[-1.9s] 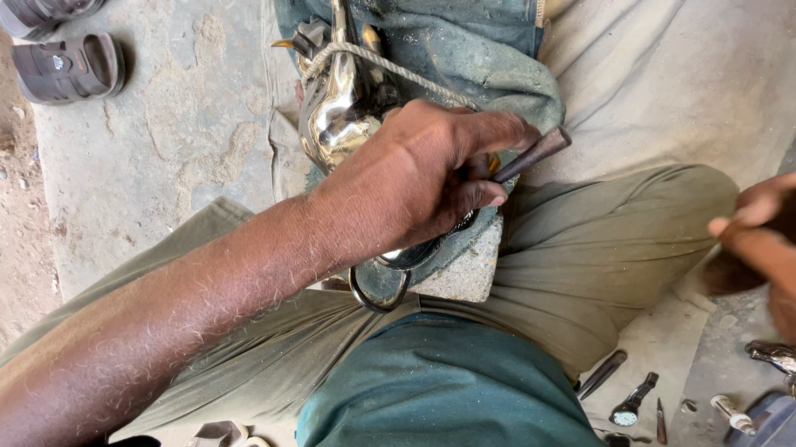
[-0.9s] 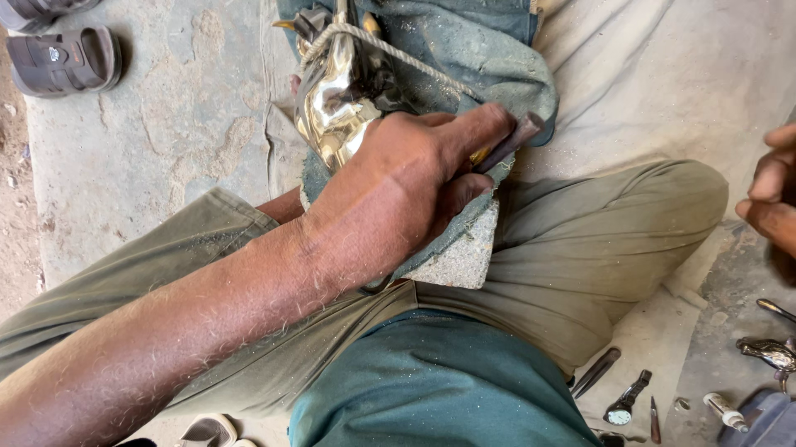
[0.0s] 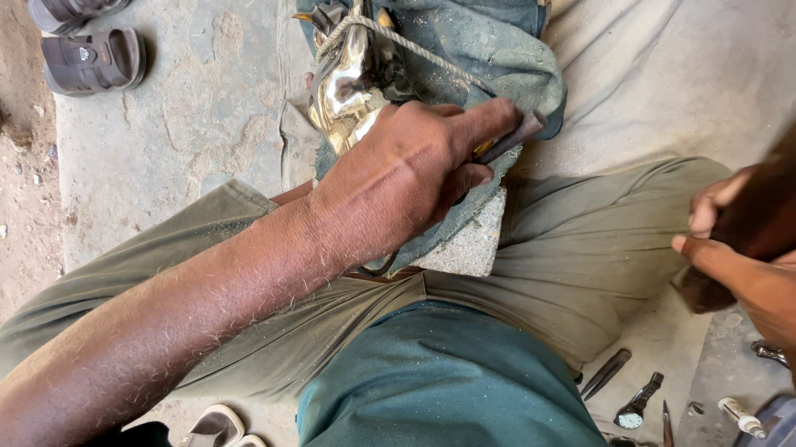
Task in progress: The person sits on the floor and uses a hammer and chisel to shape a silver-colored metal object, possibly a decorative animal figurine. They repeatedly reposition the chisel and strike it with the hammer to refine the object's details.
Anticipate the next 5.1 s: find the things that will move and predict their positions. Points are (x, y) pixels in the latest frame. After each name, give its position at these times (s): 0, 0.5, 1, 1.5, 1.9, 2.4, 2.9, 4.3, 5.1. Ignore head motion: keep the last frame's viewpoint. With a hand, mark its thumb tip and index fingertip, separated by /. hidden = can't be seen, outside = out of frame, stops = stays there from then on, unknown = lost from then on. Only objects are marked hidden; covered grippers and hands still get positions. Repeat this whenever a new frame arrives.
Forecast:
dark steel chisel: (504, 145) (498, 143) (498, 146) (496, 155) (493, 159) (486, 153) (491, 160) (511, 168) (513, 175)
wooden mallet stick: (752, 223) (757, 222) (751, 145) (656, 167) (740, 146) (678, 151) (778, 147) outside outside
left hand: (494, 175)/(524, 119) (485, 173)/(516, 117) (483, 179)/(511, 124) (476, 185)/(501, 138) (473, 182)/(494, 142) (466, 186)/(482, 141) (465, 191)/(478, 151) (487, 197)/(507, 153) (492, 201)/(518, 156)
right hand: (699, 245)/(718, 214) (693, 235)/(709, 236) (675, 246)/(699, 222) (688, 242)/(700, 208) (681, 230)/(706, 183) (695, 230)/(707, 188) (702, 224)/(727, 184) (784, 227)/outside (773, 247)/outside

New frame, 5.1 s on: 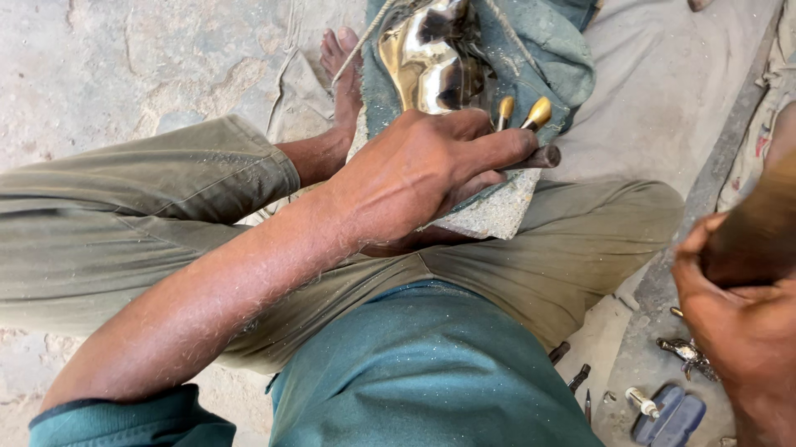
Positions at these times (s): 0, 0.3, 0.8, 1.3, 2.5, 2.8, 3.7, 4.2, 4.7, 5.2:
dark steel chisel: (529, 159) (526, 164) (528, 168) (519, 174) (544, 185) (541, 187) (531, 175) (529, 170) (523, 171) (520, 165)
wooden mallet stick: (759, 230) (679, 204) (778, 251) (676, 210) outside outside outside outside outside outside
left hand: (504, 181)/(537, 142) (505, 185)/(537, 148) (507, 189)/(541, 152) (495, 180)/(542, 160) (514, 205)/(563, 167) (516, 205)/(573, 170) (518, 203)/(568, 161) (507, 197)/(558, 154) (508, 195)/(560, 159) (505, 189)/(554, 152)
right hand: (684, 258)/(705, 234) (699, 263)/(714, 248) (702, 261)/(727, 251) (716, 269)/(740, 257) (752, 266)/(776, 267) (765, 269)/(788, 263) (790, 269)/outside outside outside outside

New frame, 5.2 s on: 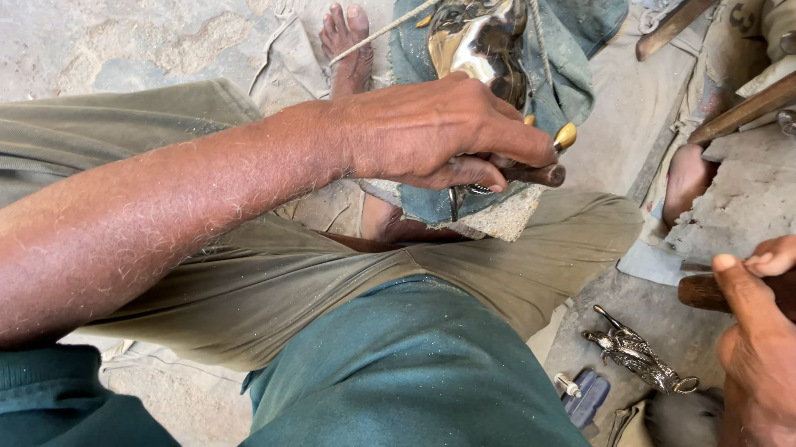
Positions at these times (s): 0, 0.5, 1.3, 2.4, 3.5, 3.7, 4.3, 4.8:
dark steel chisel: (522, 174) (447, 98) (350, 1) outside outside outside outside (497, 79)
wooden mallet stick: (765, 294) (568, 224) hidden (501, 241) (501, 241) (501, 241) (501, 241) (432, 237)
shiny metal bull figurine: (483, 65) (483, 65) (506, 83) (573, 87) (504, 103) (512, 92) (487, 88) (514, 38)
right hand: (706, 270)/(735, 273) (560, 249)/(581, 217) (429, 192)/(437, 217) (579, 173)/(550, 197) (513, 146)/(498, 164) (515, 142)/(504, 147) (512, 152)/(498, 141) (391, 199)/(424, 167)

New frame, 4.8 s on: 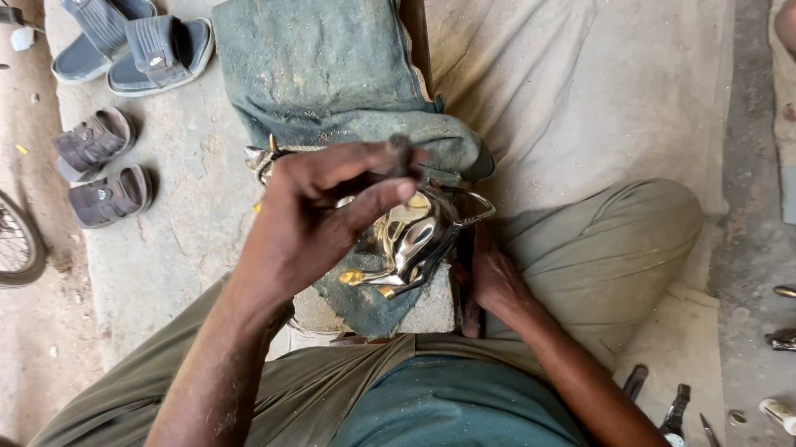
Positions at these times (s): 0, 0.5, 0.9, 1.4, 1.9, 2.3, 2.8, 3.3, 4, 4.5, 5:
dark steel chisel: (398, 161) (427, 164) (406, 161) (417, 153) (421, 155) (429, 154) (440, 158) (442, 156) (449, 160) (451, 159) (467, 164)
wooden mallet stick: (469, 292) (574, 211) (642, 79) (541, 83) (646, 60) (666, 71) (684, 74) (623, 87) (674, 108) (618, 137) (690, 124)
left hand: (393, 190)/(402, 168) (434, 202)/(433, 166) (422, 191)/(399, 164) (425, 188)/(412, 149) (430, 190)/(415, 155) (433, 187)/(430, 136) (444, 187)/(440, 134) (445, 187)/(442, 130) (448, 192)/(447, 141) (451, 193)/(445, 142) (461, 199)/(465, 143)
right hand: (451, 249)/(470, 202) (539, 243)/(550, 202) (606, 169)/(608, 138) (609, 136)/(586, 113) (604, 117)/(589, 98) (615, 134)/(608, 89) (617, 121)/(611, 97) (623, 155)/(603, 119) (618, 167)/(611, 120) (623, 167)/(619, 134) (641, 195)/(639, 166)

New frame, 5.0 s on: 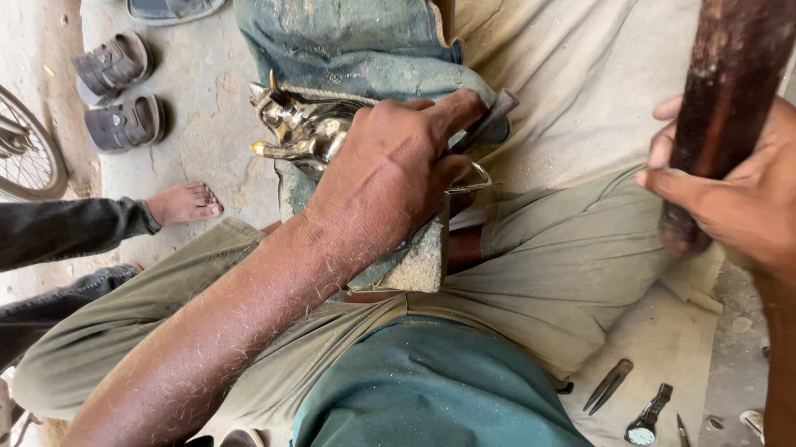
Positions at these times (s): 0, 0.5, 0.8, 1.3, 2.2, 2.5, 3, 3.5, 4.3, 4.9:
dark steel chisel: (480, 128) (481, 129) (484, 131) (494, 144) (501, 155) (492, 156) (520, 160) (513, 163) stops
wooden mallet stick: (728, 106) (732, 123) (708, 109) (713, 129) (685, 146) (679, 130) (778, 147) (774, 112) outside outside
left hand: (469, 165)/(481, 104) (472, 164)/(485, 110) (472, 173)/(482, 120) (474, 178)/(490, 128) (474, 188)/(495, 139) (486, 182)/(499, 134) (494, 192)/(514, 136) (489, 197)/(509, 146) (495, 191)/(513, 141) (497, 194)/(514, 145)
right hand: (663, 189)/(666, 156) (655, 181)/(662, 137) (660, 184)/(659, 140) (678, 198)/(687, 169) (705, 193)/(729, 150) (721, 218)/(729, 188) (658, 224)/(683, 190) (704, 216)/(712, 173) (739, 240)/(757, 188) (743, 234)/(764, 192)

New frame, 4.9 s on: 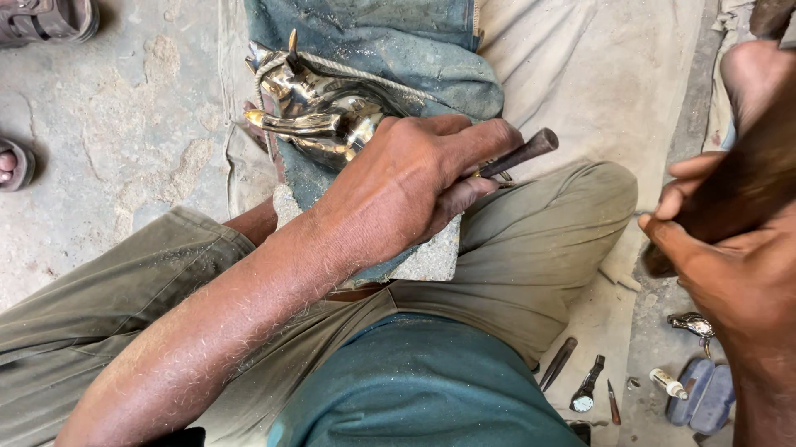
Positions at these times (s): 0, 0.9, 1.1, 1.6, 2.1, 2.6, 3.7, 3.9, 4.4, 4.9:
dark steel chisel: (512, 158) (510, 164) (513, 172) (512, 174) (513, 175) (513, 174) (502, 175) (505, 172) (443, 166) (411, 319)
wooden mallet stick: (740, 186) (761, 190) (655, 176) (646, 179) (659, 177) (666, 168) (719, 179) (751, 219) (620, 132) (563, 176)
left hand: (495, 186)/(516, 139) (493, 193)/(515, 141) (492, 194)/(519, 147) (489, 198)/(519, 149) (489, 197)/(523, 148) (490, 198)/(513, 149) (480, 204)/(502, 154) (481, 202)/(507, 148) (463, 219)/(470, 179) (460, 337)/(465, 294)
right hand: (661, 227)/(678, 192) (673, 222)/(704, 182) (687, 223)/(711, 199) (676, 222)/(698, 189) (685, 223)/(718, 186) (684, 216)/(701, 206) (693, 208)/(707, 184) (697, 210)/(717, 203) (574, 213)/(599, 191) (454, 295)/(510, 260)

